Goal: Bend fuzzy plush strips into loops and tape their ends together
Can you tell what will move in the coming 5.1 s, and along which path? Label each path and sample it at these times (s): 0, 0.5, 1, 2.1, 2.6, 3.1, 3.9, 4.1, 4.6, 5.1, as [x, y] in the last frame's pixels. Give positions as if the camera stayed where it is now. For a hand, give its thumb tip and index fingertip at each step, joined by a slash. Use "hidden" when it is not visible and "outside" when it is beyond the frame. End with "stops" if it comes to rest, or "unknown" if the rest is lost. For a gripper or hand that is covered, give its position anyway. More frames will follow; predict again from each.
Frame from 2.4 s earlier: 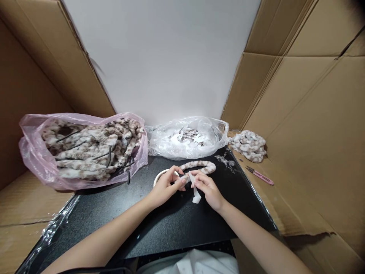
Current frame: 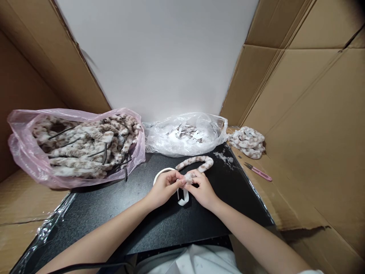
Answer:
white and brown plush strip: [201, 163] [201, 162] [199, 167] [194, 174] [194, 172] [194, 172] [197, 172] [200, 172] [202, 172] [202, 177]
short piece of white tape: [185, 196] [181, 191] [182, 197] [183, 172] [183, 173] [183, 176] [186, 182] [187, 185] [186, 191] [184, 194]
left hand: [187, 180]/[184, 183] [185, 179]/[183, 183] [188, 189]/[189, 190] [184, 187]/[190, 187] [185, 183]/[187, 186] [189, 186]/[188, 189] [188, 186]/[186, 194] [186, 185]/[183, 193] [183, 187]/[183, 197] [187, 188]/[182, 197]
right hand: [183, 185]/[183, 189] [196, 180]/[198, 179] [184, 177]/[187, 185] [186, 174]/[193, 167] [185, 179]/[192, 173] [183, 181]/[190, 171] [187, 186]/[193, 180] [189, 190]/[194, 186] [193, 197]/[193, 197] [196, 196]/[196, 186]

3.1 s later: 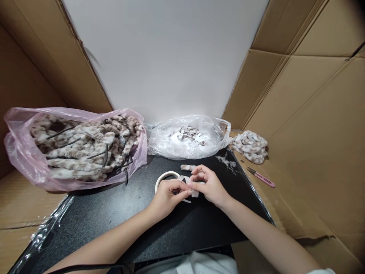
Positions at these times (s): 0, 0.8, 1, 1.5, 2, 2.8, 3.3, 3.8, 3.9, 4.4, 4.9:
white and brown plush strip: [197, 177] [201, 176] [204, 177] [206, 177] [206, 182] [204, 193] [207, 195] [206, 194] [206, 194] [203, 183] [204, 182]
short piece of white tape: [186, 180] [189, 187] [190, 190] [189, 197] [188, 200] [193, 182] [192, 183] [194, 183] [195, 184] [192, 187] [193, 195]
left hand: [192, 191]/[191, 194] [191, 191]/[188, 199] [189, 190]/[186, 198] [186, 192]/[186, 203] [191, 193]/[186, 202] [190, 194]/[191, 192] [189, 198]/[194, 199] [193, 195]/[194, 194] [193, 195]/[193, 194] [192, 190]/[188, 188] [192, 192]/[187, 203]
right hand: [187, 186]/[194, 175] [191, 192]/[197, 185] [193, 196]/[198, 191] [197, 202]/[197, 203] [200, 202]/[201, 192] [191, 183]/[194, 184] [188, 185]/[193, 185] [192, 189]/[194, 188] [193, 189]/[194, 189] [191, 192]/[193, 193] [195, 195]/[192, 200]

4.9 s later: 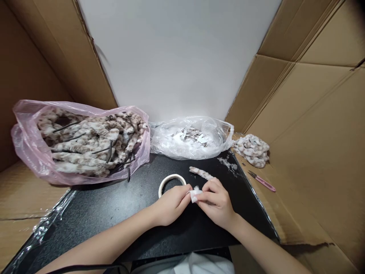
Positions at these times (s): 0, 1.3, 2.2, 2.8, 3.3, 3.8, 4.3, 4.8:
white and brown plush strip: [206, 183] [211, 201] [215, 210] [214, 210] [214, 211] [213, 203] [210, 207] [211, 201]
left hand: [194, 192]/[188, 203] [192, 196]/[199, 190] [192, 198]/[197, 198] [192, 200]/[198, 198] [193, 202]/[197, 202] [194, 200]/[193, 203] [191, 194]/[192, 186] [191, 186]/[188, 184]
right hand: [197, 196]/[194, 201] [195, 185]/[195, 186] [194, 191]/[198, 181] [197, 194]/[205, 187] [197, 197]/[203, 194] [201, 199]/[202, 206] [196, 200]/[198, 188] [193, 189]/[188, 191]

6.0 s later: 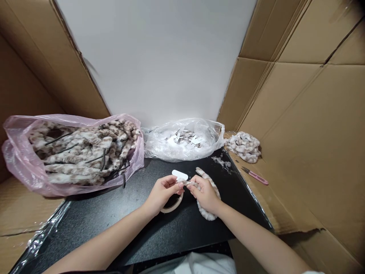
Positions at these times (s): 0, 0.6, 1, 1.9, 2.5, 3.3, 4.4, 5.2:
white and brown plush strip: [207, 201] [206, 203] [202, 207] [199, 213] [200, 216] [199, 219] [196, 214] [197, 213]
left hand: [185, 184]/[185, 183] [179, 177]/[180, 175] [178, 176]/[178, 175] [184, 182]/[186, 181] [187, 188]/[185, 183] [185, 187]/[185, 181] [184, 184]/[188, 182] [181, 186]/[184, 184]
right hand: [187, 184]/[190, 189] [187, 184]/[183, 184] [203, 172]/[203, 175] [189, 185]/[189, 187] [188, 186]/[189, 189] [188, 187]/[188, 187] [187, 192]/[192, 183] [185, 192]/[185, 184]

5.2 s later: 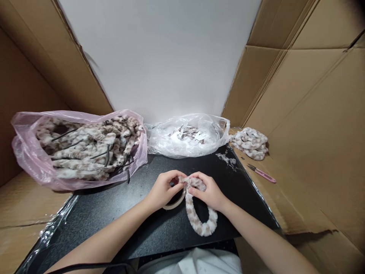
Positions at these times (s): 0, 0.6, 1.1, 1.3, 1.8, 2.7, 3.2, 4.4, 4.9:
white and brown plush strip: [201, 210] [197, 199] [195, 200] [195, 201] [196, 202] [194, 204] [196, 197] [193, 192] [193, 191]
left hand: [185, 182]/[187, 181] [182, 171]/[180, 176] [190, 188]/[187, 184] [191, 188]/[182, 181] [189, 186]/[184, 193] [186, 174]/[191, 190] [190, 190]/[196, 189] [184, 173]/[187, 177] [186, 175]/[180, 186]
right hand: [188, 189]/[188, 181] [191, 187]/[190, 182] [187, 193]/[185, 180] [185, 189]/[186, 186] [191, 183]/[191, 184] [185, 191]/[184, 182] [190, 185]/[189, 187] [197, 175]/[196, 182] [199, 173]/[199, 180]

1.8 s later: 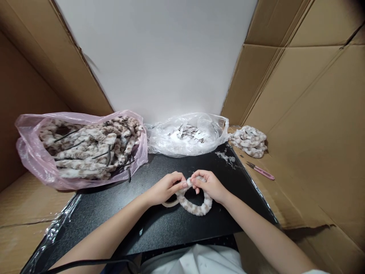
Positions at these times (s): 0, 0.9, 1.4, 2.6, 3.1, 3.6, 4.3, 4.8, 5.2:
white and brown plush strip: [195, 199] [194, 201] [196, 194] [193, 189] [193, 188] [192, 190] [193, 195] [159, 157] [162, 148]
roll of white tape: [170, 192] [170, 192] [170, 192] [170, 192] [170, 192] [170, 192] [170, 192] [172, 186] [191, 150]
left hand: [188, 184]/[184, 190] [185, 172]/[190, 188] [190, 187]/[195, 186] [183, 171]/[186, 176] [185, 173]/[180, 184] [185, 176]/[190, 173] [186, 185]/[184, 191] [156, 162]/[162, 160] [159, 143]/[165, 145]
right hand: [190, 181]/[191, 182] [185, 189]/[183, 180] [190, 182]/[188, 185] [196, 173]/[195, 180] [198, 171]/[198, 178] [197, 173]/[198, 181] [194, 175]/[193, 181] [181, 198]/[178, 199] [202, 146]/[198, 155]

